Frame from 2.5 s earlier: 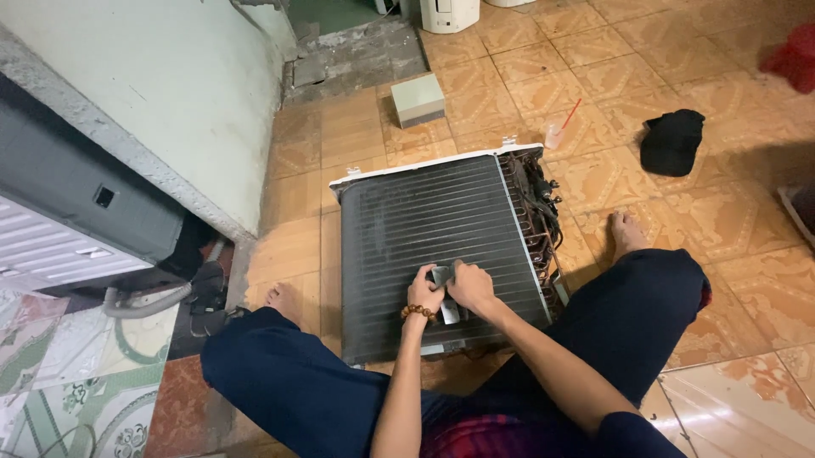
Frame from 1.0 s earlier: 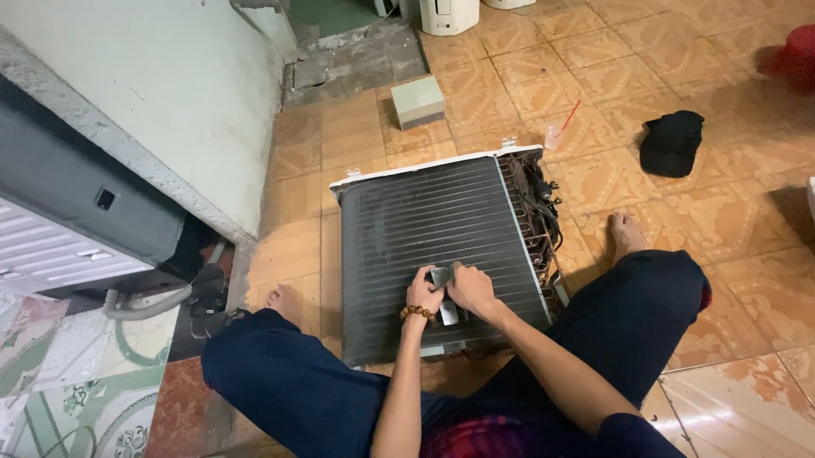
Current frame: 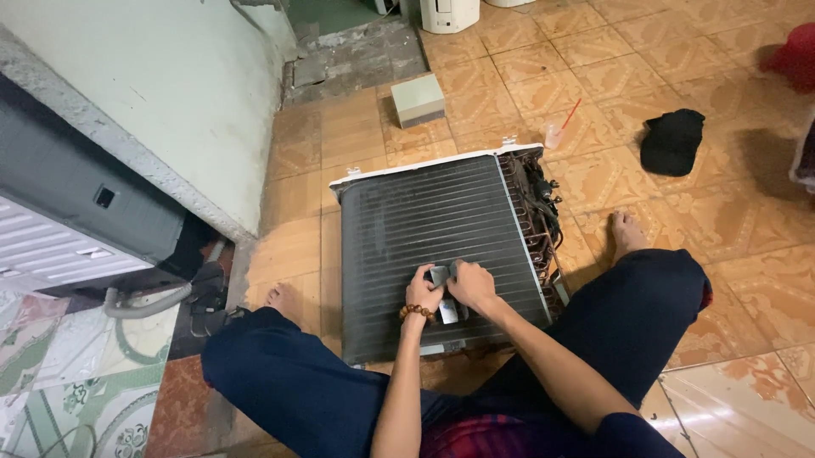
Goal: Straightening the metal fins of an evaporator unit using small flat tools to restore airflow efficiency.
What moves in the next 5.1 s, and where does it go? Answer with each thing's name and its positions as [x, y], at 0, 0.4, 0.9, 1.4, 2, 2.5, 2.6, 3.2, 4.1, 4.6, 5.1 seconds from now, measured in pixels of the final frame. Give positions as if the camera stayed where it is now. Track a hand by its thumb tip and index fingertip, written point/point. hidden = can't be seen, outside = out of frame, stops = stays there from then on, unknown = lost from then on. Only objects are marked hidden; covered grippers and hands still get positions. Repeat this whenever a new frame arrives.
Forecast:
shiny flat metal blade: [443, 294] [443, 293] [441, 292] [441, 288] [447, 284] [439, 271] [438, 269] [420, 217] [425, 198] stops
dull gray flat metal blade: [460, 290] [458, 289] [456, 288] [457, 284] [462, 282] [462, 263] [461, 262] [447, 219] [434, 188] stops
left hand: [440, 290]/[433, 267] [440, 288]/[433, 267] [438, 286]/[432, 264] [438, 283]/[427, 260] [446, 279]/[433, 258] [441, 266]/[428, 259] [439, 263]/[428, 258] [420, 211]/[412, 212] [425, 192]/[421, 192] stops
right hand: [452, 281]/[460, 272] [452, 279]/[458, 273] [445, 276]/[452, 271] [449, 269]/[456, 267] [454, 271]/[461, 265] [457, 253]/[465, 256] [457, 251]/[465, 252] [444, 203]/[449, 212] [434, 179]/[441, 187] [432, 182]/[435, 191] [430, 182]/[435, 191]

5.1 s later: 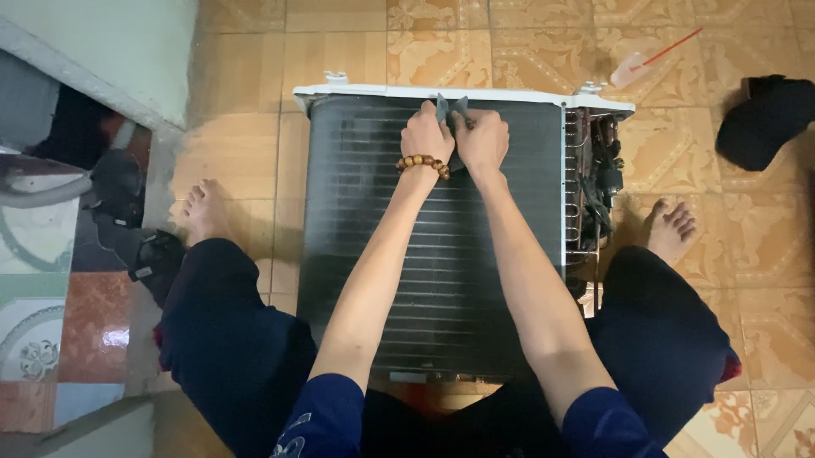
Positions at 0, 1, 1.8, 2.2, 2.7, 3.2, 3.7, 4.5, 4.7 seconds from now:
shiny flat metal blade: [442, 127] [444, 128] [424, 120] [429, 141] [437, 147] [437, 148] [436, 149] [432, 151] [429, 151]
dull gray flat metal blade: [460, 131] [459, 133] [472, 127] [468, 140] [462, 146] stops
left hand: [441, 123]/[434, 120] [446, 129]/[438, 127] [422, 109]/[420, 123] [430, 129]/[426, 129] [441, 134]/[431, 128] [441, 135]/[433, 128] [442, 138]/[435, 131] [435, 140]/[430, 133] [434, 141]/[427, 135]
right hand: [461, 117]/[467, 140] [460, 118]/[461, 140] [482, 100]/[472, 119] [471, 118]/[477, 126] [463, 126]/[475, 128] [463, 124]/[473, 127] [462, 125]/[470, 130] stops

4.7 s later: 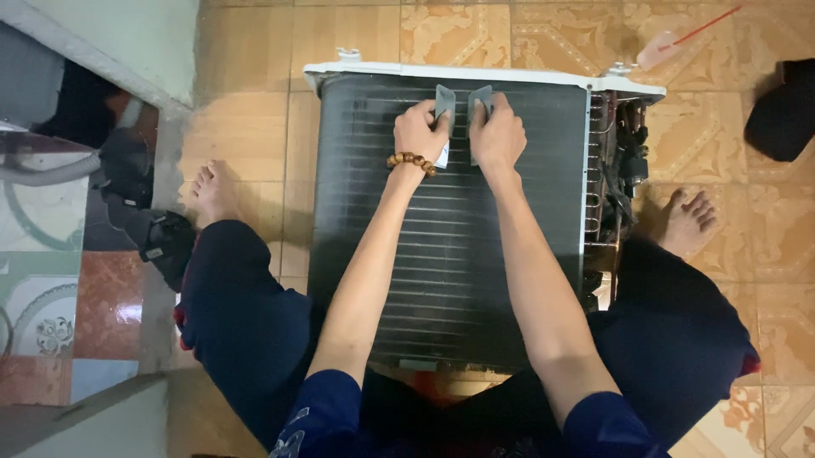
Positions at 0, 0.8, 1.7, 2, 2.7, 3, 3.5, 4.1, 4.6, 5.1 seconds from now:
shiny flat metal blade: [443, 126] [449, 127] [451, 127] [450, 129] [450, 130] [457, 124] [458, 120] stops
left hand: [449, 115]/[442, 108] [453, 117]/[448, 112] [455, 118]/[449, 111] [453, 119]/[447, 113] [454, 118]/[447, 113] [465, 111]/[456, 103] stops

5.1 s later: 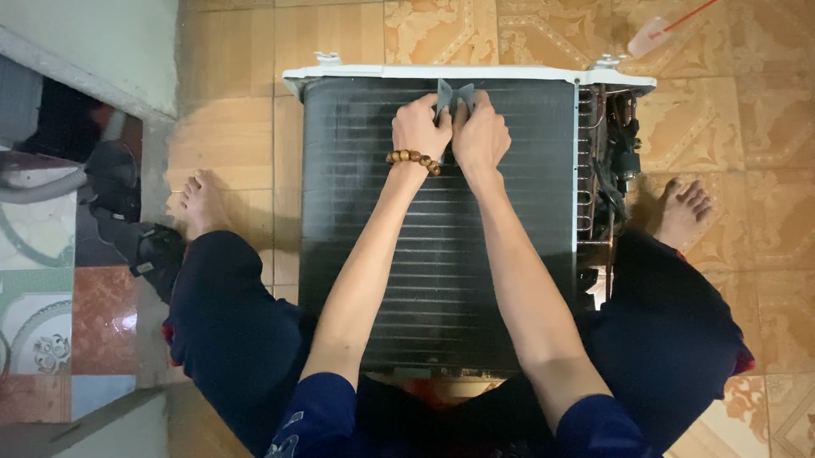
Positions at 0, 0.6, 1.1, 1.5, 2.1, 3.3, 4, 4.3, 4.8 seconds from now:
shiny flat metal blade: [443, 117] [443, 117] [445, 120] [448, 114] [447, 89] [394, 108] [382, 112] [388, 111] [392, 109]
dull gray flat metal blade: [463, 120] [464, 120] [463, 120] [461, 117] [494, 92] [463, 110] [413, 118] stops
left hand: [444, 111]/[438, 100] [444, 111]/[440, 110] [448, 112]/[442, 110] [451, 110]/[443, 121] [447, 74]/[446, 72] [391, 99]/[386, 96] [381, 98]/[375, 94] [384, 101]/[380, 94] [390, 102]/[384, 93]
right hand: [466, 101]/[468, 112] [464, 102]/[469, 114] [466, 101]/[468, 112] [462, 99]/[464, 110] [500, 63]/[509, 48] [472, 97]/[476, 88] [418, 96]/[423, 107] [418, 93]/[421, 105] [421, 97]/[424, 114]

